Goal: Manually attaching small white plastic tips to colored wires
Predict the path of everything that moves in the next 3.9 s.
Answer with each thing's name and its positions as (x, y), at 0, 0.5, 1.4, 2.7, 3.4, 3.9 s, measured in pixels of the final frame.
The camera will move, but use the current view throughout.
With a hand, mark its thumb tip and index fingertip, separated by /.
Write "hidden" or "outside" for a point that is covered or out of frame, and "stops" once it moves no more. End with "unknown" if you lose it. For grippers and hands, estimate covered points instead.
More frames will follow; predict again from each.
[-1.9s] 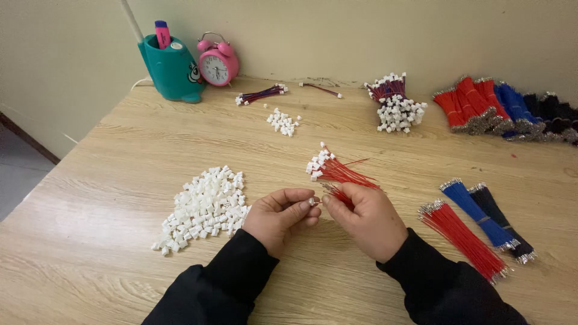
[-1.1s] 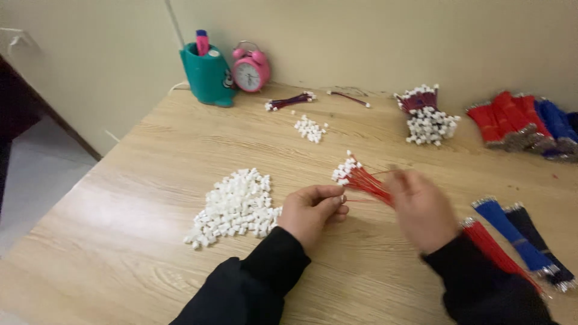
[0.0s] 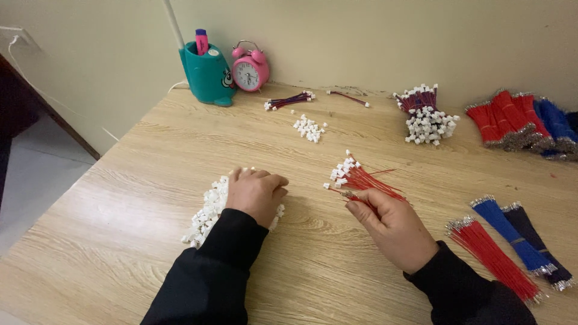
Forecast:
bunch of red wires: (359, 200) (363, 207) (369, 203) (369, 209) (366, 210) (363, 209)
white plastic tip: hidden (340, 207) (328, 200) (336, 206) stops
left hand: (285, 191)/(284, 185) (337, 208)/(336, 206) (326, 202)/(332, 192) (332, 208)/(333, 196) (334, 210)/(334, 198) (337, 209)/(336, 198)
right hand: (350, 206)/(348, 210) (347, 210)/(343, 207) (352, 207)/(351, 210) (352, 210)/(351, 215) (349, 211)/(356, 223) (349, 210)/(355, 220)

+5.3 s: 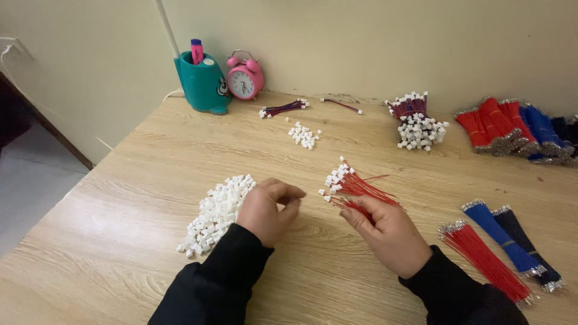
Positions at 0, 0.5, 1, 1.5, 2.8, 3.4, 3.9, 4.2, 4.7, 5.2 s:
bunch of red wires: (358, 209) (356, 215) (364, 209) (366, 210) (381, 192) (378, 193) (372, 198) (373, 196) (362, 208) (360, 214)
white plastic tip: hidden (334, 216) (326, 210) (328, 210) (332, 211) (327, 200) stops
red wire: hidden hidden (342, 209) (342, 212) (359, 215) (348, 207) (348, 207) (348, 207) hidden hidden
left hand: (295, 200)/(304, 197) (332, 214)/(333, 211) (322, 212)/(329, 201) (325, 215)/(326, 200) (330, 213)/(331, 200) (279, 224)/(273, 209) (295, 218)/(295, 216) (302, 229)/(292, 215) (309, 221)/(307, 216) (332, 213)/(333, 211)
right hand: (344, 212)/(336, 206) (339, 218)/(333, 210) (348, 211)/(342, 210) (348, 214)/(358, 225) (380, 185)/(368, 190) (366, 194)/(374, 209) (360, 200)/(362, 208) (362, 196)/(361, 199) (348, 211)/(347, 214) (344, 216)/(340, 215)

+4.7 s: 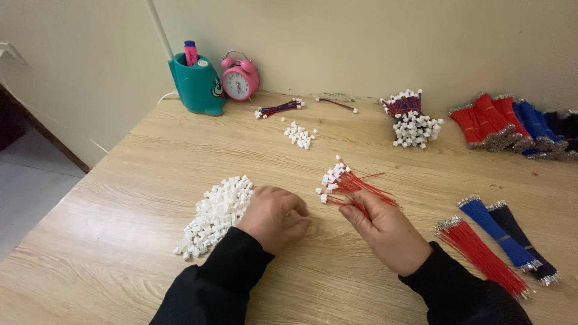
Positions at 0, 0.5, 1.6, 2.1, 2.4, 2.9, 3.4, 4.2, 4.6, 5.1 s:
bunch of red wires: (358, 207) (356, 213) (360, 214) (360, 214) (357, 213) (357, 214) (354, 211) (385, 212) (362, 226) (357, 211)
white plastic tip: hidden hidden (328, 215) (328, 211) (329, 211) (329, 208) (332, 205) (322, 206) (318, 206) (318, 206)
left hand: (306, 221)/(303, 216) (328, 213)/(329, 211) (323, 215)/(328, 207) (321, 211)/(328, 203) (323, 211)/(327, 204) (325, 209)/(328, 202) (329, 208)/(330, 203) (321, 201)/(328, 189) (287, 208)/(286, 192) (313, 215)/(311, 206)
right hand: (343, 210)/(343, 213) (339, 216)/(336, 214) (343, 216)/(347, 222) (343, 213)/(342, 217) (345, 217)/(353, 223) (342, 213)/(335, 209) (339, 210)/(336, 210) (366, 211)/(367, 219) (341, 229)/(344, 232) (340, 217)/(337, 218)

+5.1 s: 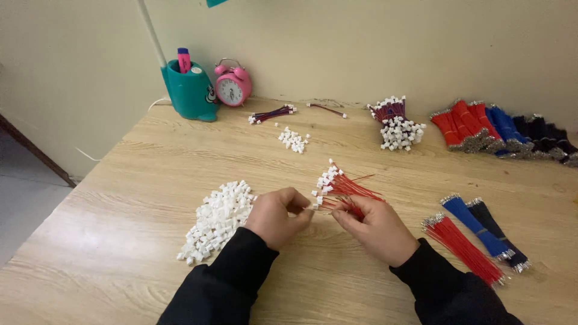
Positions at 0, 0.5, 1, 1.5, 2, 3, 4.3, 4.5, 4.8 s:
white plastic tip: (310, 209) (322, 212) (323, 215) (327, 215) (324, 208) (302, 203) hidden hidden hidden
red wire: hidden (333, 212) (334, 217) (335, 216) (335, 209) (322, 207) hidden hidden hidden
left hand: (311, 214)/(308, 206) (325, 219)/(324, 207) (323, 220)/(323, 208) (326, 221)/(327, 209) (324, 213)/(325, 202) (274, 225)/(271, 222) (325, 210)/(323, 198) (323, 210)/(324, 201) (324, 209)/(325, 203)
right hand: (338, 215)/(335, 216) (344, 213)/(342, 218) (333, 215)/(347, 228) (338, 218)/(348, 225) (344, 201)/(336, 209) (339, 214)/(340, 215) (343, 208)/(351, 216) (344, 208)/(351, 217) (344, 211)/(345, 215)

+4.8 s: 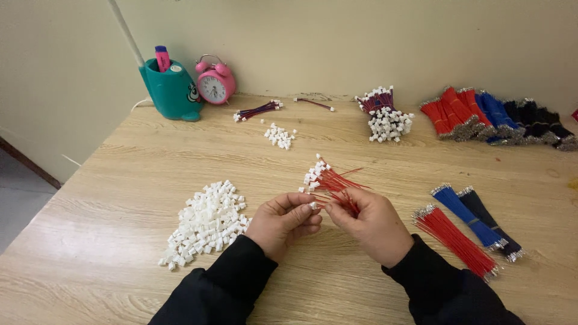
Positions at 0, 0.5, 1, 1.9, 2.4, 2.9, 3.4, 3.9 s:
bunch of red wires: (349, 205) (343, 209) (339, 207) (316, 199) (323, 202) (329, 192) (341, 188) (337, 192)
large pile of white plastic tips: (207, 223) (207, 223) (207, 223) (196, 218) (228, 185) (218, 180) stops
white plastic tip: (312, 205) (314, 204) (317, 200) (290, 192) (290, 192) (290, 192) hidden hidden
red wire: (322, 206) (321, 205) (322, 201) (303, 194) (303, 194) (303, 194) hidden hidden
left hand: (310, 207)/(312, 200) (309, 208)/(311, 200) (313, 205)/(313, 199) (248, 263)/(196, 197) (270, 203)/(236, 163) (284, 196)/(278, 196) (302, 198)/(304, 190) (299, 200)/(298, 188)
right hand: (329, 208)/(331, 212) (329, 209)/(333, 212) (325, 204)/(323, 205) (308, 203)/(320, 211) (313, 204)/(316, 201) (316, 197)/(318, 202) (323, 191)/(326, 199) (321, 194)/(325, 203)

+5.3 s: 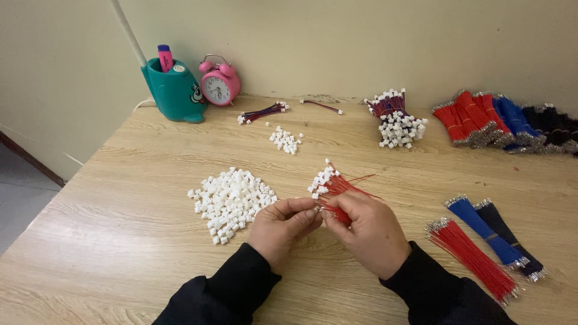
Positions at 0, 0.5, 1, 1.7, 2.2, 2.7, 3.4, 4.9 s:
bunch of red wires: (339, 214) (349, 197) (351, 191) (347, 208) (347, 207) (344, 211) (342, 213) (376, 180)
white plastic tip: (319, 209) (297, 200) (297, 200) hidden hidden hidden hidden hidden
red wire: hidden hidden hidden (320, 208) (320, 209) (322, 211) (322, 209) (344, 230)
left hand: (312, 214)/(313, 204) (272, 197)/(284, 187) (290, 212)/(287, 204) (306, 210)/(308, 199) (306, 211)/(306, 197) (309, 215)/(311, 201) (309, 212)/(310, 201) (276, 201)/(283, 190)
right hand: (326, 215)/(330, 219) (338, 195)/(345, 209) (341, 194)/(334, 188) (327, 211)/(331, 216) (327, 212)/(330, 217) (329, 213)/(332, 218) (329, 214)/(332, 219) (363, 179)/(361, 181)

